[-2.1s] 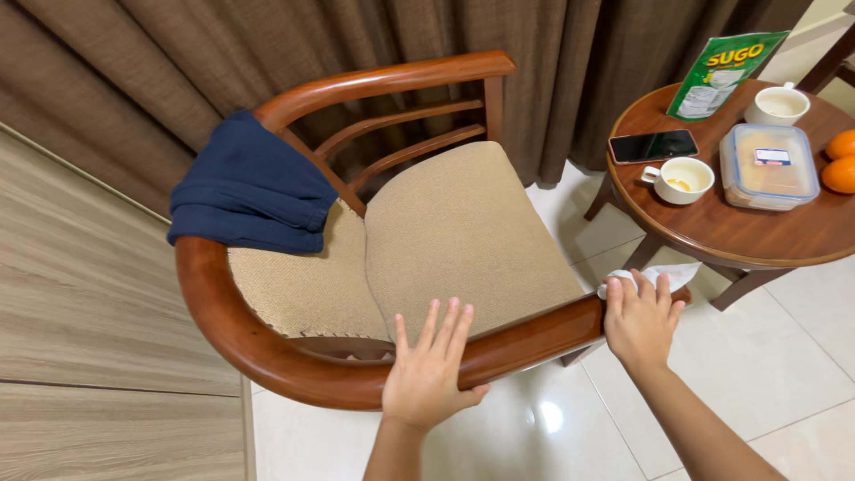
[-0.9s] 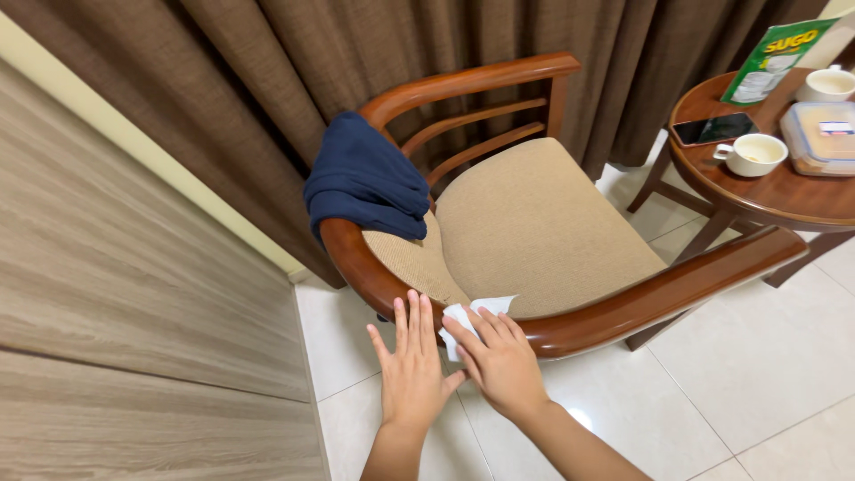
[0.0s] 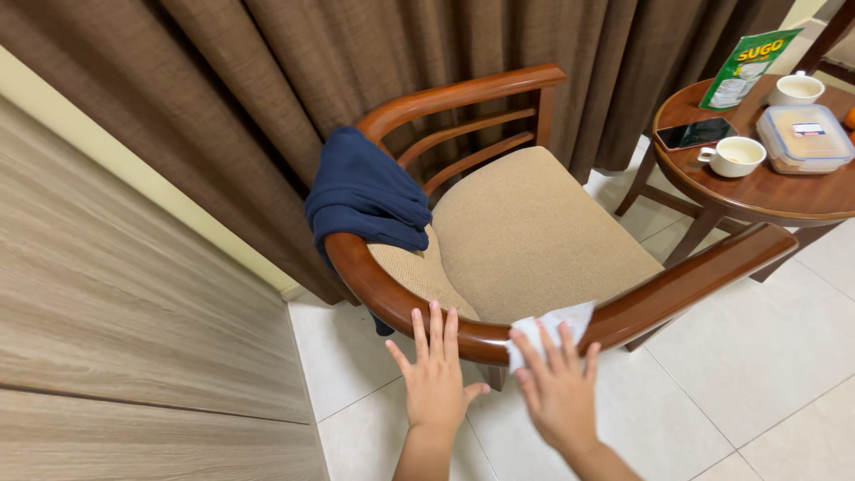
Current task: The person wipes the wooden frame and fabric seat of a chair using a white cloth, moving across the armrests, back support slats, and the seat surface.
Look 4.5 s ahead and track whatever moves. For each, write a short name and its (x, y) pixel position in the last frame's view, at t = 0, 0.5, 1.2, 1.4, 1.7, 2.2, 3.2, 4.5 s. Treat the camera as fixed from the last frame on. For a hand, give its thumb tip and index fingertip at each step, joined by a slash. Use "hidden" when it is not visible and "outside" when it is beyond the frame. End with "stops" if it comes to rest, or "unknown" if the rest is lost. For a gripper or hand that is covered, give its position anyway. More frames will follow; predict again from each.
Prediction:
white cleaning cloth: (550, 331) (582, 321) (756, 248) (771, 235) (769, 228) (777, 249) (781, 222) (703, 264)
left hand: (487, 393)/(448, 307) (502, 375)/(442, 306) (701, 318)/(657, 244) (705, 317)/(661, 245) (708, 313)/(662, 250) (705, 315)/(664, 248) (706, 313)/(663, 245) (689, 314)/(665, 238)
right hand: (517, 369)/(517, 331) (548, 354)/(549, 320) (709, 263)/(711, 243) (728, 240)/(729, 226) (761, 234)/(762, 223) (747, 265)/(767, 241) (758, 233)/(746, 224) (695, 300)/(681, 272)

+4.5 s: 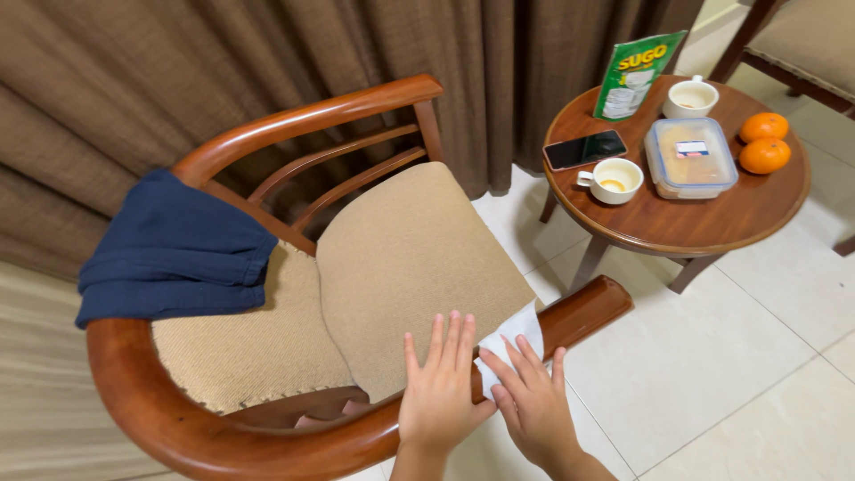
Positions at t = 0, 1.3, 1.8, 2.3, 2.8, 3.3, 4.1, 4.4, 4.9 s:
white cleaning cloth: (510, 341) (557, 325) (611, 316) (551, 344) (543, 330) (500, 363) (391, 420) (361, 428) (412, 427)
left hand: (491, 400)/(464, 318) (533, 393)/(485, 376) (534, 379)/(482, 381) (537, 379)/(487, 375) (525, 390)/(497, 367) (426, 427)/(406, 422) (386, 450)/(375, 440) (350, 446)/(345, 433) (398, 432)/(398, 420)
right hand: (498, 384)/(487, 351) (557, 332)/(555, 324) (603, 330)/(604, 320) (545, 356)/(540, 340) (546, 346)/(546, 336) (490, 379)/(490, 370) (393, 448)/(387, 434) (426, 449)/(415, 440) (462, 383)/(460, 371)

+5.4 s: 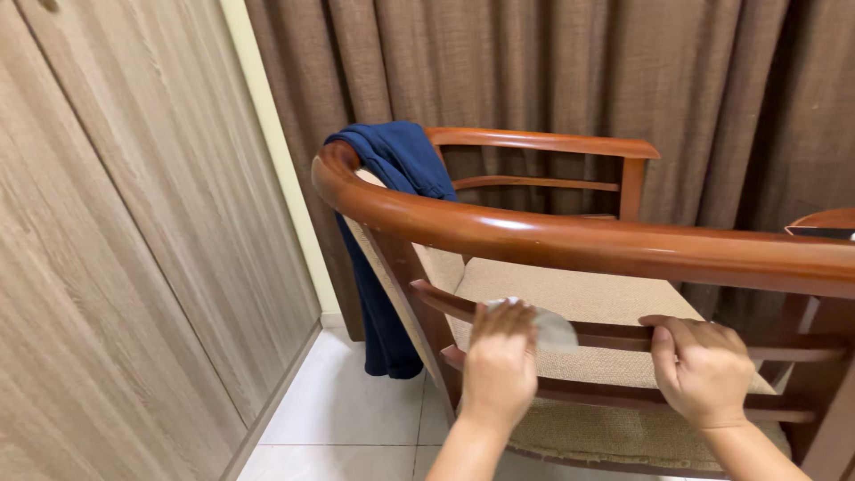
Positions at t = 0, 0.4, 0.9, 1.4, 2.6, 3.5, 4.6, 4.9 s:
white cleaning cloth: (540, 326) (465, 303) (671, 347) (775, 349) (450, 350) (497, 370) (689, 381) (753, 401)
left hand: (526, 332)/(526, 308) (459, 304)/(458, 289) (666, 354)/(654, 330) (752, 365)/(761, 335) (441, 378)/(445, 355) (504, 395)/(504, 374) (701, 421)/(698, 383) (731, 401)/(736, 404)
right hand: (662, 321)/(652, 328) (662, 329)/(656, 336) (794, 345)/(838, 321) (802, 353)/(840, 313) (640, 330)/(625, 314) (621, 338)/(612, 319) (770, 437)/(775, 417) (790, 448)/(783, 426)

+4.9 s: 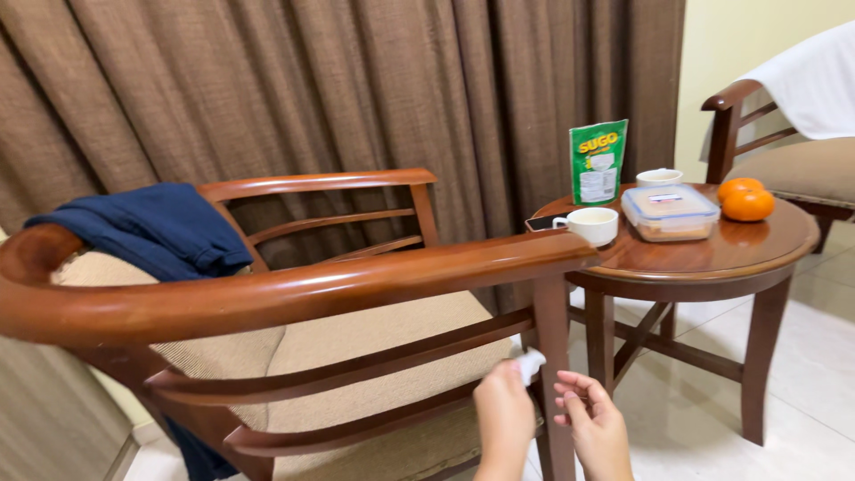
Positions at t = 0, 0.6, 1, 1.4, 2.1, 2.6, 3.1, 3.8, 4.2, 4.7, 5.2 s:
white cleaning cloth: (529, 365) (546, 353) (556, 302) (556, 289) (569, 280) (572, 356) (570, 381) (560, 333) (572, 458) (572, 434) (574, 361)
left hand: (513, 372)/(522, 371) (524, 353)/(547, 346) (521, 336)/(488, 297) (511, 335)/(478, 294) (509, 333)/(472, 328) (508, 334)/(472, 330) (509, 333)/(472, 330) (509, 332)/(471, 332) (509, 333)/(469, 336) (511, 335)/(472, 340) (514, 337)/(477, 336)
right hand: (567, 392)/(562, 375) (545, 380)/(546, 353) (557, 338)/(552, 309) (536, 325)/(541, 297) (569, 296)/(563, 281) (574, 362)/(560, 364) (575, 392)/(567, 382) (550, 358)/(568, 328) (579, 456)/(573, 452) (579, 447)/(573, 441) (582, 376)/(570, 378)

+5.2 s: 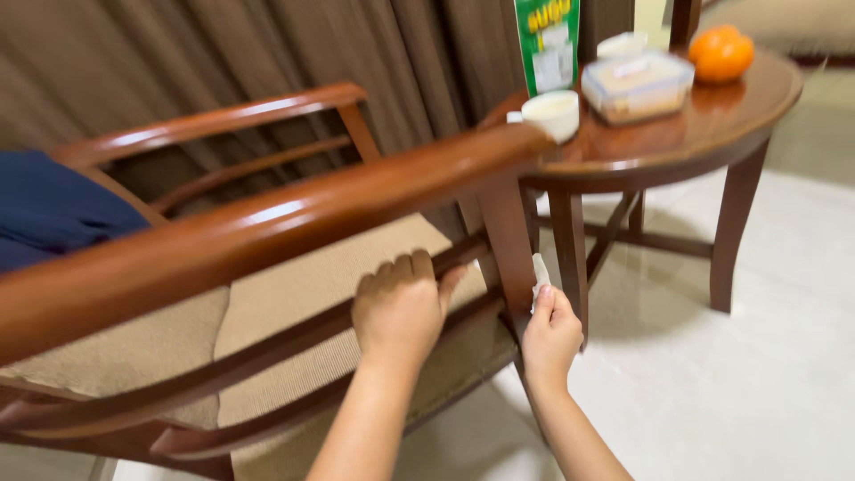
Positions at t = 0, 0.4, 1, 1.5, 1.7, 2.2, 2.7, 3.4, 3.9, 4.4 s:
white cleaning cloth: (540, 278) (605, 167) (374, 172) (485, 143) (426, 158) (499, 150) (473, 137) (7, 321) outside outside
left hand: (462, 270)/(419, 278) (453, 293)/(427, 253) (275, 231)/(248, 207) (280, 233)/(257, 213) (274, 236)/(246, 211) (273, 236)/(242, 208) (284, 262)/(219, 185) (83, 333)/(29, 279) outside outside
right hand: (549, 293)/(538, 297) (629, 176)/(618, 156) (371, 187)/(368, 189) (475, 138)/(478, 152) (422, 205)/(416, 172) (509, 171)/(509, 136) (452, 157)/(450, 138) outside/(40, 132) (112, 203)/(181, 229) (116, 212)/(198, 239)

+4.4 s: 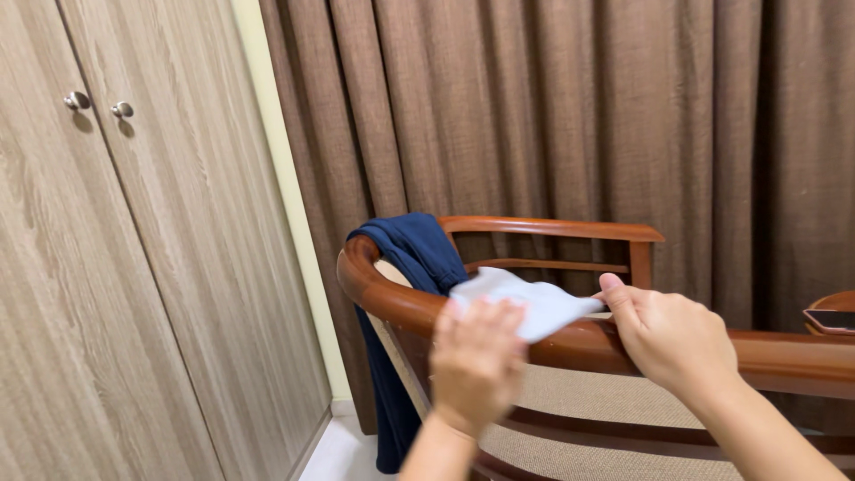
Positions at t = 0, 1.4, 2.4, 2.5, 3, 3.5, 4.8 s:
white cleaning cloth: (521, 303) (377, 271) (398, 281) (378, 273) (507, 310) (444, 295) (410, 362)
left hand: (517, 337)/(517, 305) (367, 278)/(386, 277) (400, 301)/(407, 286) (371, 288)/(383, 276) (504, 298)/(493, 315) (429, 285)/(431, 291) (408, 410)/(421, 362)

